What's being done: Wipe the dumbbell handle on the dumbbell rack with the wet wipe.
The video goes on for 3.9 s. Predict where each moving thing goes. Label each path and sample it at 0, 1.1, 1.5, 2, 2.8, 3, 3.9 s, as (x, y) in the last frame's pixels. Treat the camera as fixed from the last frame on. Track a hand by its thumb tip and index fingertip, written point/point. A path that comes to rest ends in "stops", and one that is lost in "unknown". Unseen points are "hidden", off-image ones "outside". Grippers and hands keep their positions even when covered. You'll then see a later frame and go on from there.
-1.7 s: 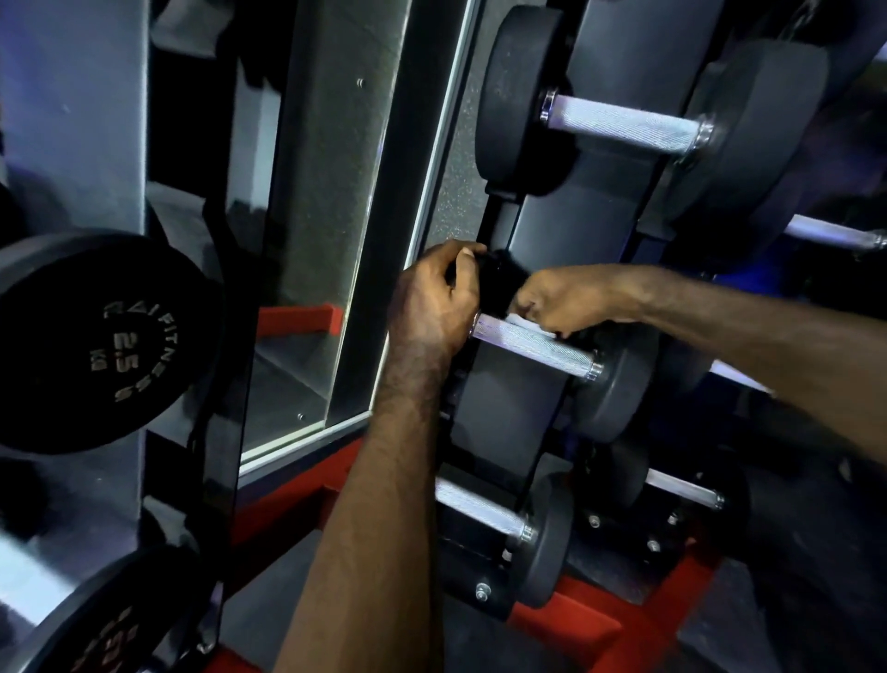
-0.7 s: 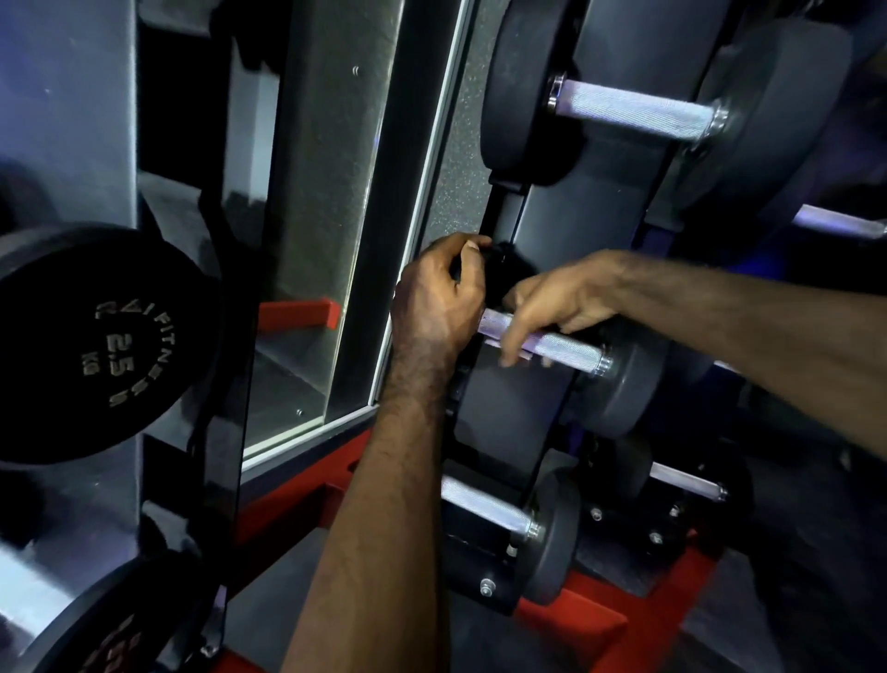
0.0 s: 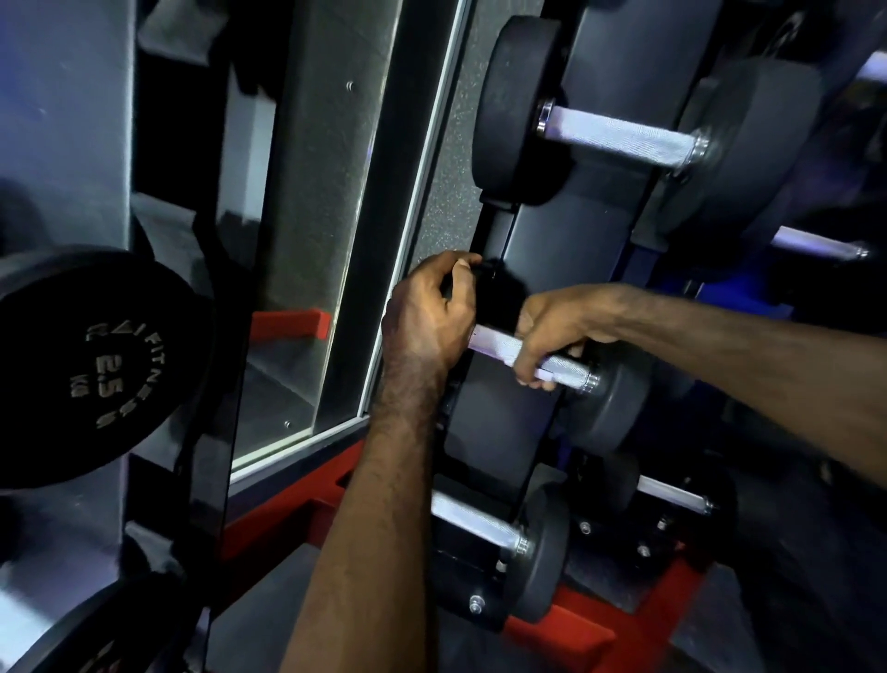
white wet wipe: (549, 369) (540, 376) (561, 353) (529, 362) (510, 355) (500, 351) (541, 374)
right hand: (529, 384)/(530, 381) (547, 403)/(552, 365) (590, 344)/(550, 356) (548, 358)/(534, 342) (510, 363)/(512, 340) (493, 353)/(498, 331) (551, 390)/(560, 352)

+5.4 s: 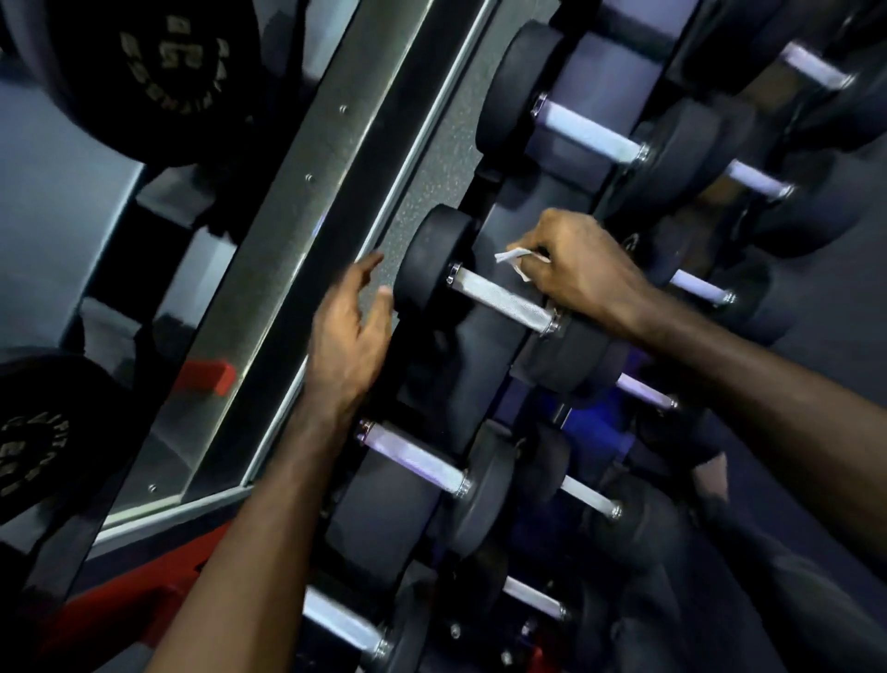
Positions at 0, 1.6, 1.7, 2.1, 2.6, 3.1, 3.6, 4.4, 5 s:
white wet wipe: (518, 260) hidden (516, 313) (512, 288) (478, 270) (475, 291) (488, 303) (524, 317) (504, 309)

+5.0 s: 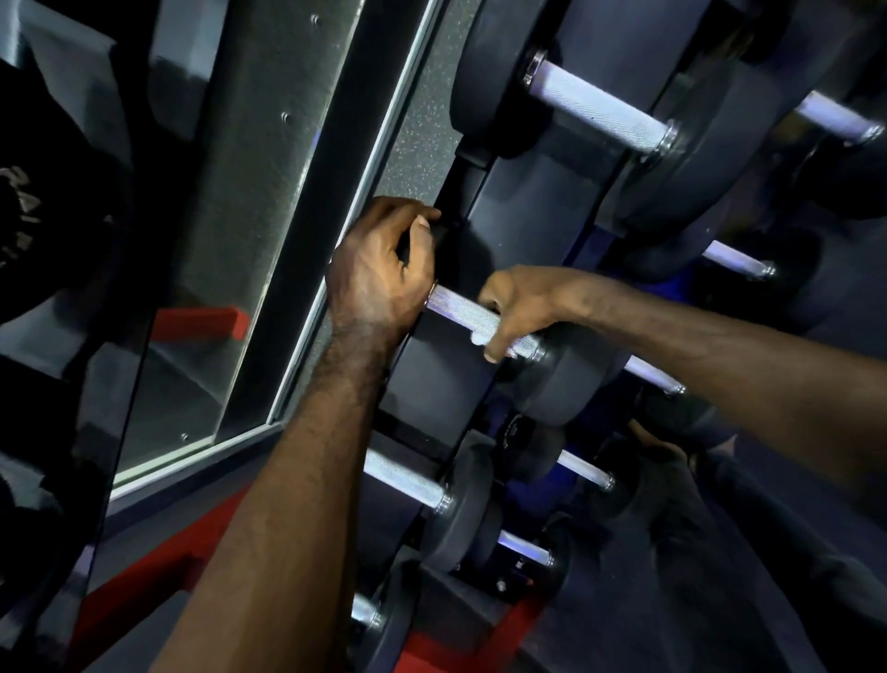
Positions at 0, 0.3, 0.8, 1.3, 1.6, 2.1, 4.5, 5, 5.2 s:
white wet wipe: (484, 336) (487, 307) (509, 326) (460, 311) (483, 321) (453, 305) (445, 328) (457, 339) (464, 342)
left hand: (417, 216)/(434, 211) (417, 216)/(434, 211) (416, 216)/(434, 213) (416, 217)/(432, 214) (414, 217)/(432, 212) (416, 218)/(431, 213) (402, 225)/(416, 212) (404, 230)/(416, 221) (408, 232)/(420, 219)
right hand: (492, 367)/(499, 333) (497, 354)/(496, 323) (513, 341)/(526, 322) (462, 336)/(469, 299) (486, 338)/(491, 302) (453, 318)/(457, 288) (501, 324)/(468, 337) (506, 317)/(475, 332) unknown

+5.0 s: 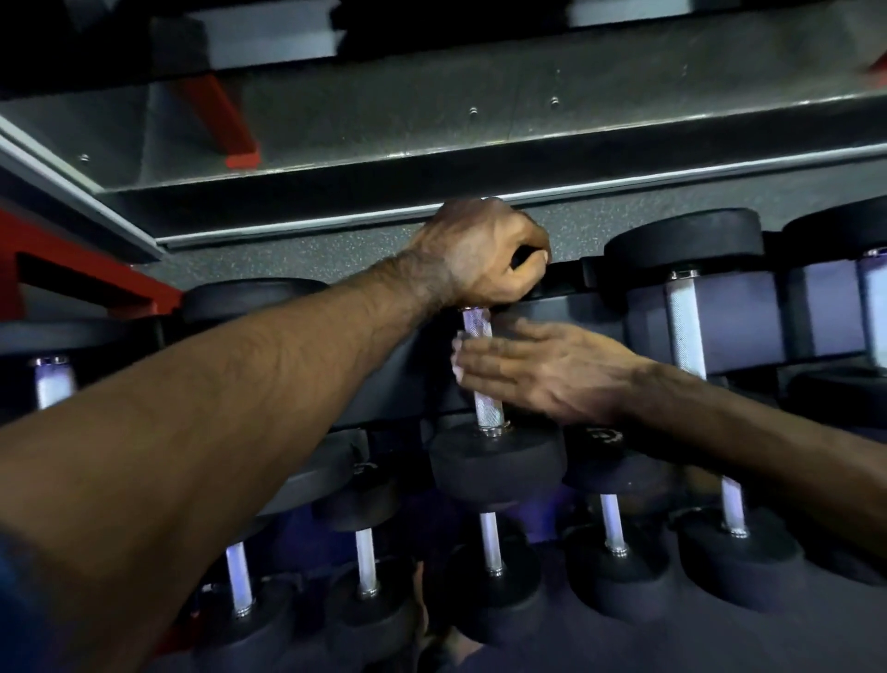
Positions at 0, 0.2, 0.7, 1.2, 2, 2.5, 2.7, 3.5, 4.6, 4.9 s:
white wet wipe: (457, 357) (459, 364) (461, 382) (486, 340) (709, 345) (702, 335) (698, 326) (711, 357) (702, 304) (679, 315)
left hand: (545, 249)/(541, 257) (544, 254)/(544, 259) (535, 263)/(546, 256) (530, 254)/(548, 249) (760, 194)/(728, 202) (753, 187)/(722, 202) (746, 189)/(716, 203) stops

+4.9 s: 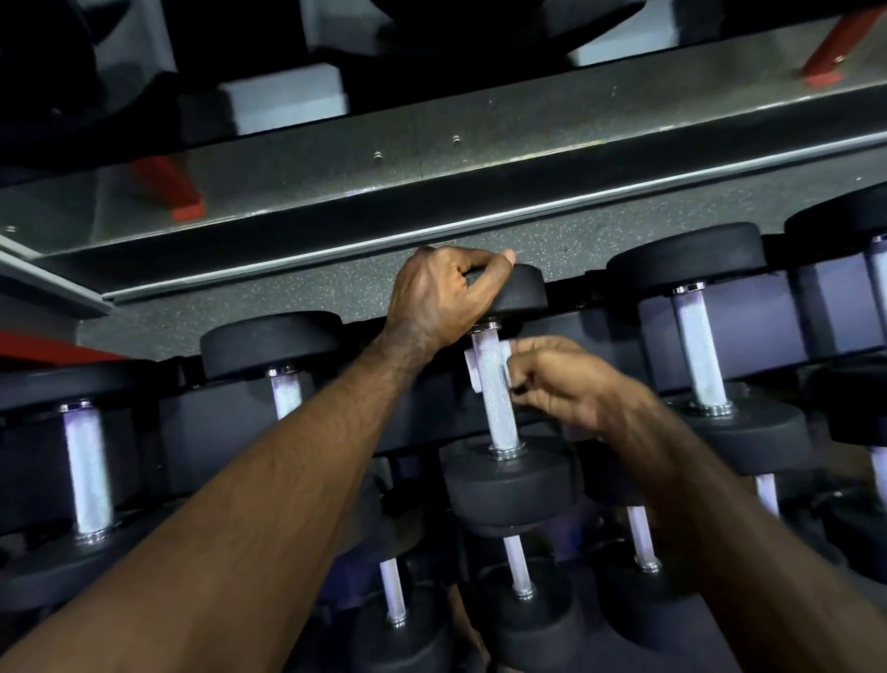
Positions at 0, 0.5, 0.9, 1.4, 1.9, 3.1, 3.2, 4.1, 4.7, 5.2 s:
white wet wipe: (488, 366) (474, 367) (478, 376) (479, 393) hidden (477, 383) (482, 409) (504, 410) (484, 382) (488, 388)
right hand: (514, 390)/(485, 375) (453, 397)/(467, 374) (467, 391)/(462, 391) (475, 406)/(465, 400) (469, 356)/(458, 357) (477, 412)/(476, 390) (481, 440)/(481, 416) (516, 413)/(516, 404) (492, 387)/(509, 379) (493, 396)/(506, 381)

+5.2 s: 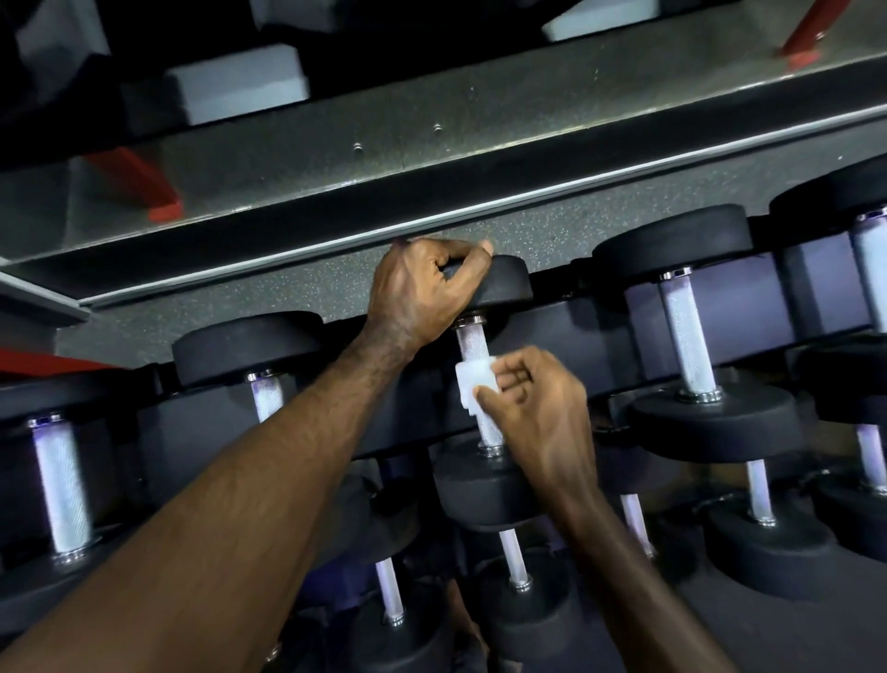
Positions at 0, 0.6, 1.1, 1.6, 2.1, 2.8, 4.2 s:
white wet wipe: (475, 383) (465, 375) (476, 418) (476, 421) (500, 349) (484, 375) (743, 325)
left hand: (481, 234)/(481, 249) (480, 236)/(482, 245) (481, 234)/(483, 246) (480, 235)/(481, 248) (482, 237)/(482, 252) (481, 236)/(484, 251) (675, 234)/(672, 195)
right hand: (481, 391)/(494, 375) (456, 383)/(497, 360) (466, 426)/(508, 396) (464, 427)/(495, 401) (495, 362)/(514, 367) (495, 377)/(492, 359) (715, 324)/(758, 299)

